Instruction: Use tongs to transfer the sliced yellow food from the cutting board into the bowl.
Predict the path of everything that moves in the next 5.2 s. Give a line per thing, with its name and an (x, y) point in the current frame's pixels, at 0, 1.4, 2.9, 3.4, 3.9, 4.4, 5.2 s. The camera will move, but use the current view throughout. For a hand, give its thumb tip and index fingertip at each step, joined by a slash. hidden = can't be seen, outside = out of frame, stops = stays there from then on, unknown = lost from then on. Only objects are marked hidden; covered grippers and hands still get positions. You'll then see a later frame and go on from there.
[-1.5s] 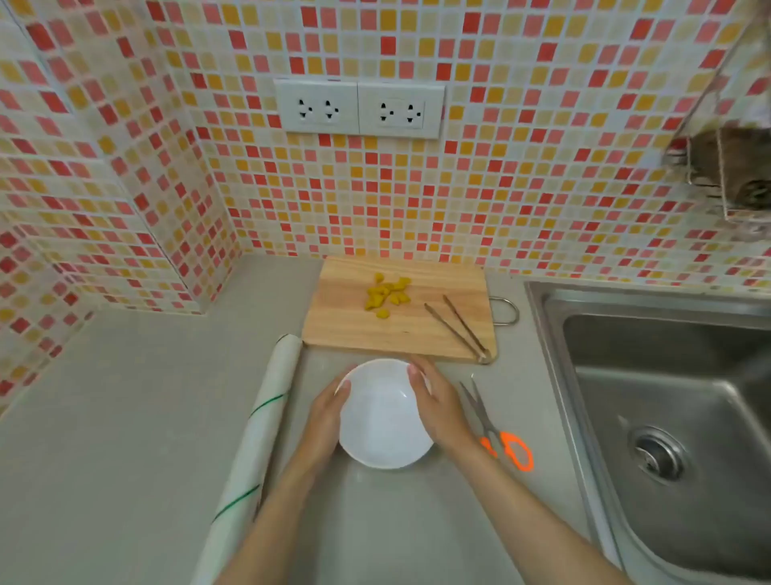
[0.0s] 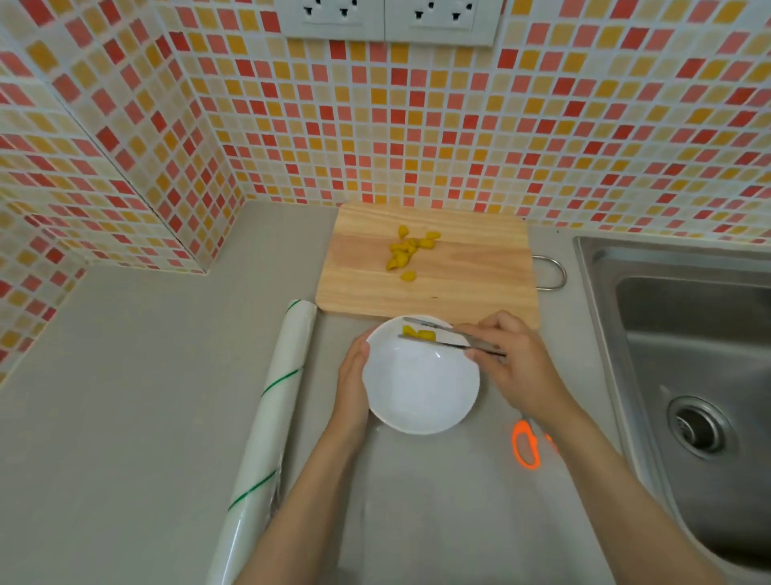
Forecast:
metal tongs: (452, 338) (449, 348) (442, 260) (422, 251) (455, 346) (483, 268) (455, 261)
yellow food pieces: (418, 333) (424, 411) stops
yellow food pieces: hidden hidden (396, 249) (406, 248) (419, 340) (424, 357) (424, 357)
left hand: (375, 340)/(389, 333) (367, 334)/(378, 315) (367, 340)/(392, 331) stops
right hand: (467, 350)/(455, 324) (463, 358)/(445, 340) (451, 275)/(448, 271) (445, 262)/(447, 259) (467, 364)/(455, 328) (491, 283)/(490, 280) (469, 269)/(460, 258)

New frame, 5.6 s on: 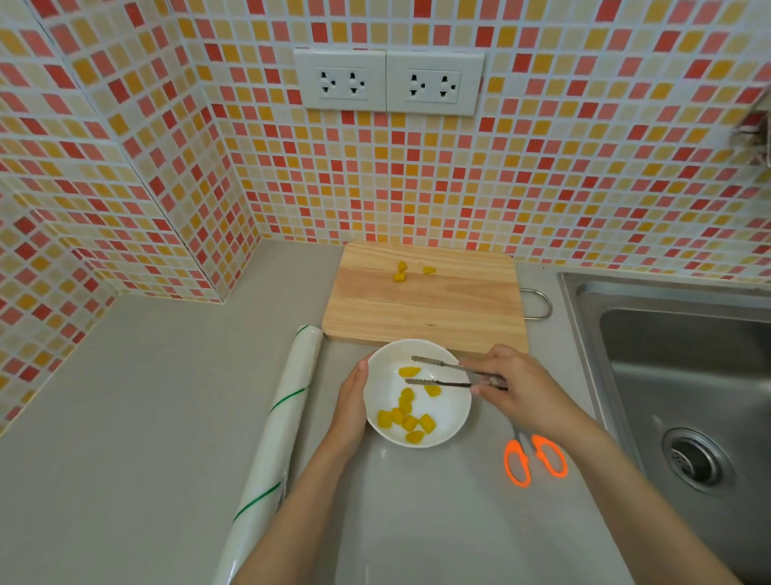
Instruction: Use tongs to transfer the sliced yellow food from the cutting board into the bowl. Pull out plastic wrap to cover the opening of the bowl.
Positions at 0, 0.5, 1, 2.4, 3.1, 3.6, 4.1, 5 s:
metal tongs: (458, 375) (466, 281) (443, 282) (409, 274) (448, 344) (470, 326) (472, 303) (478, 315)
yellow food piece: (429, 270) (429, 270) (421, 272) (426, 403) (426, 403) (426, 403) (426, 403) hidden
yellow food pieces: (401, 271) (401, 271) (401, 271) (400, 270) (420, 328) (418, 388) (418, 388) hidden
left hand: (366, 360)/(391, 356) (368, 360)/(392, 358) (366, 361)/(391, 355) (366, 360)/(389, 356) (365, 361)/(389, 356) (363, 358)/(390, 356) (364, 359)/(389, 358) (270, 400)/(284, 394)
right hand: (472, 385)/(447, 356) (474, 293)/(472, 301) (456, 291)/(449, 281) (424, 289)/(422, 293) (461, 358)/(447, 336) (478, 339)/(473, 322) (477, 318)/(485, 305) (288, 428)/(284, 435)

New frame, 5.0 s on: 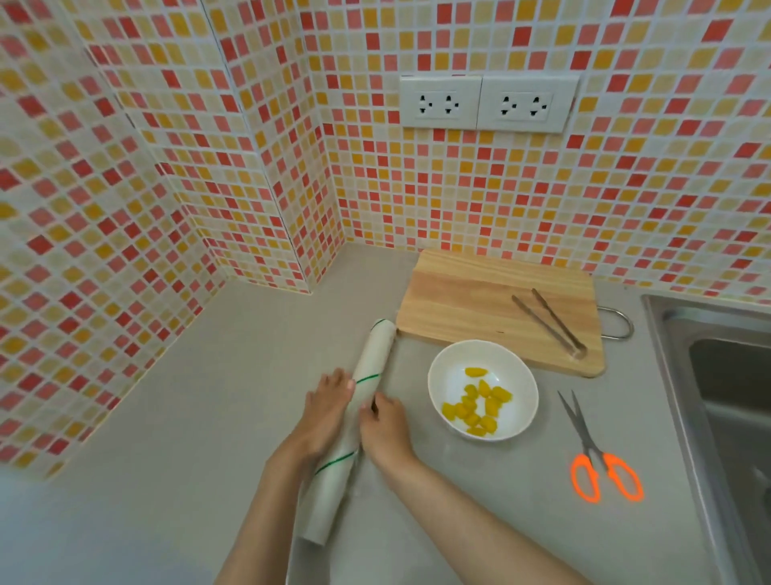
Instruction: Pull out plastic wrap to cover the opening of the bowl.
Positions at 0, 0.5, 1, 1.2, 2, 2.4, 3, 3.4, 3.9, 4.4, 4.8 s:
plastic wrap roll with green stripes: (349, 425) (371, 387) (404, 392) (401, 398) (408, 403) (395, 401) (402, 398) (406, 401) stops
clear plastic wrap sheet: hidden hidden (440, 366) (450, 359) (489, 397) (485, 405) (475, 402) stops
left hand: (348, 379)/(358, 378) (368, 362)/(357, 319) (425, 372)/(424, 347) (425, 382)/(418, 355) (443, 363)/(413, 305) (414, 341)/(425, 303) (425, 353)/(432, 328) (427, 357)/(434, 331) (429, 357)/(435, 331) (425, 360)/(428, 333) (425, 359)/(427, 335)
right hand: (362, 406)/(358, 413) (396, 353)/(392, 359) (449, 317)/(441, 332) (471, 315)/(458, 332) (549, 326)/(537, 336) (564, 338)/(553, 347) (543, 371)/(533, 374) (516, 390)/(521, 383) (543, 334)/(534, 320) (525, 331)/(491, 337) (563, 340)/(524, 348)

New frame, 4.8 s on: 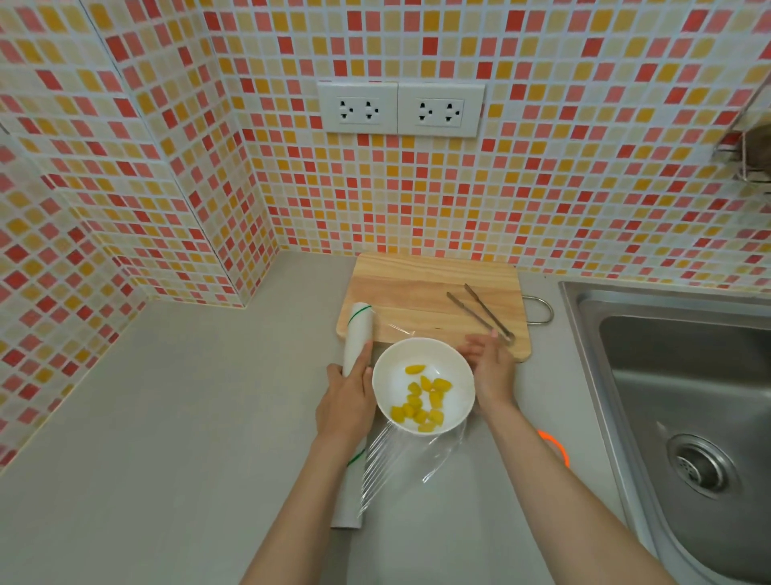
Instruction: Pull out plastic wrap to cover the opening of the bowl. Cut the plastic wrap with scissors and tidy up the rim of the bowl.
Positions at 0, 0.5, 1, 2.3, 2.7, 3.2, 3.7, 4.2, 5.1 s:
white bowl: (423, 386) (424, 386) (424, 384) (406, 379) stops
plastic wrap roll with green stripes: (354, 413) (356, 416) (355, 410) (321, 412) (323, 406) (322, 409) stops
orange-handled scissors: (547, 443) (547, 443) (547, 443) (547, 443) (523, 436) (509, 439) (429, 563) (341, 493) (326, 465)
clear plastic wrap sheet: (419, 400) (417, 399) (418, 396) (403, 396) (396, 391) stops
left hand: (367, 364)/(368, 339) (367, 367)/(367, 341) (368, 363)/(363, 337) (325, 358)/(313, 336) (320, 356)/(312, 331) (318, 360)/(311, 336) (318, 360)/(311, 336) (315, 359)/(310, 336) (309, 360)/(304, 337)
right hand: (493, 331)/(460, 342) (494, 378)/(494, 365) (455, 370)/(492, 350) (410, 430)/(453, 341) (530, 425)/(542, 423) (522, 445)/(526, 443) outside/(431, 568) (329, 523)/(359, 507) (312, 464)/(343, 472)

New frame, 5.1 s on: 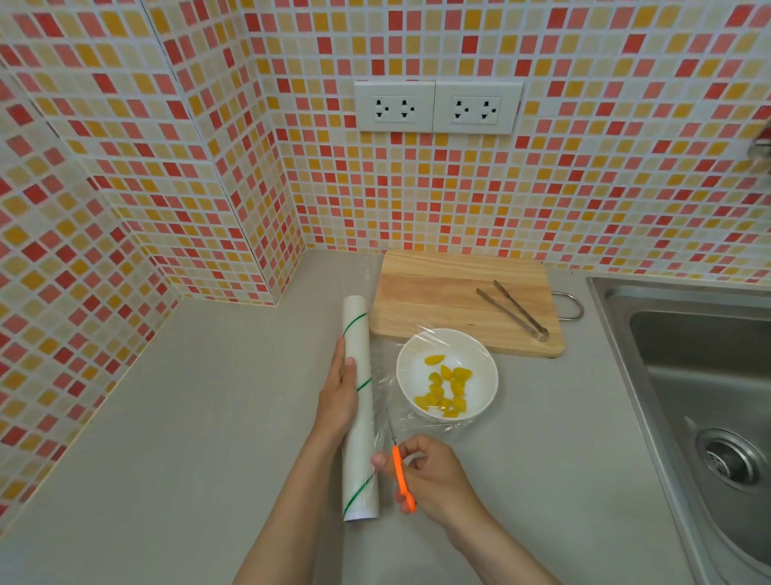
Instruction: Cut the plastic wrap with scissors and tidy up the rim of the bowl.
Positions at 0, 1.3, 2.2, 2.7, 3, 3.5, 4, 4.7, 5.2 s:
plastic wrap roll with green stripes: (359, 406) (343, 405) (330, 404) (321, 403) (321, 395) (305, 387) (298, 380) (304, 396) (321, 406)
orange-handled scissors: (396, 456) (370, 377) (365, 334) (369, 314) (393, 297) (367, 324) (356, 316) (511, 315) (529, 394)
left hand: (349, 356)/(341, 334) (336, 357)/(329, 332) (332, 359)/(327, 334) (323, 366)/(318, 340) (335, 367)/(316, 339) (305, 357)/(292, 336) (299, 351)/(290, 329) (329, 372)/(298, 347) (337, 376)/(302, 351)
right hand: (366, 457)/(393, 464) (349, 351)/(367, 385) (345, 310)/(358, 336) (350, 292)/(367, 318) (381, 281)/(388, 307) (353, 304)/(364, 339) (345, 294)/(356, 329) (506, 330)/(515, 329) (534, 409)/(542, 398)

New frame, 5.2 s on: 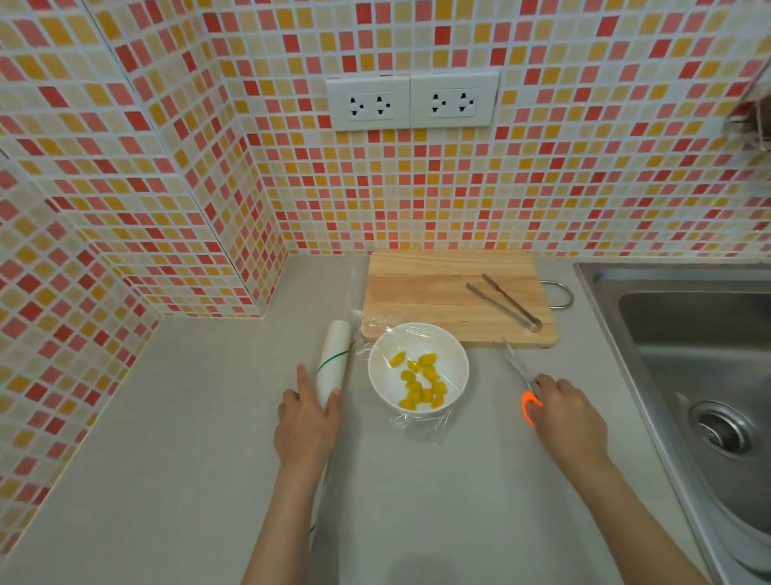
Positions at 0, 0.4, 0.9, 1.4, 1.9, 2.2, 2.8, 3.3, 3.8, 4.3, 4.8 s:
white bowl: (418, 369) (418, 369) (429, 369) (444, 375) (440, 367) (443, 369) (463, 389) stops
plastic wrap roll with green stripes: (320, 431) (308, 436) (326, 390) stops
orange-handled scissors: (529, 388) (517, 385) (545, 398) stops
clear plastic wrap sheet: (416, 375) (416, 375) (427, 370) (437, 381) (437, 374) (439, 375) (457, 392) stops
left hand: (333, 386)/(294, 364) (350, 385)/(329, 359) (362, 368)/(398, 377) (385, 345)/(377, 374) (388, 371)/(386, 385) (387, 354)/(381, 362) (412, 358)/(393, 345) (409, 372)/(410, 350) (365, 348)/(378, 331) (392, 374)/(392, 353) (383, 367)/(387, 354)
right hand: (534, 402)/(541, 389) (524, 391)/(523, 380) (465, 370)/(466, 347) (443, 339)/(433, 317) (459, 328)/(434, 341) (486, 327)/(439, 339) (484, 348)/(478, 332) (494, 349)/(468, 339) (512, 374)/(485, 357) (497, 351)/(468, 342) (507, 353)/(479, 345)

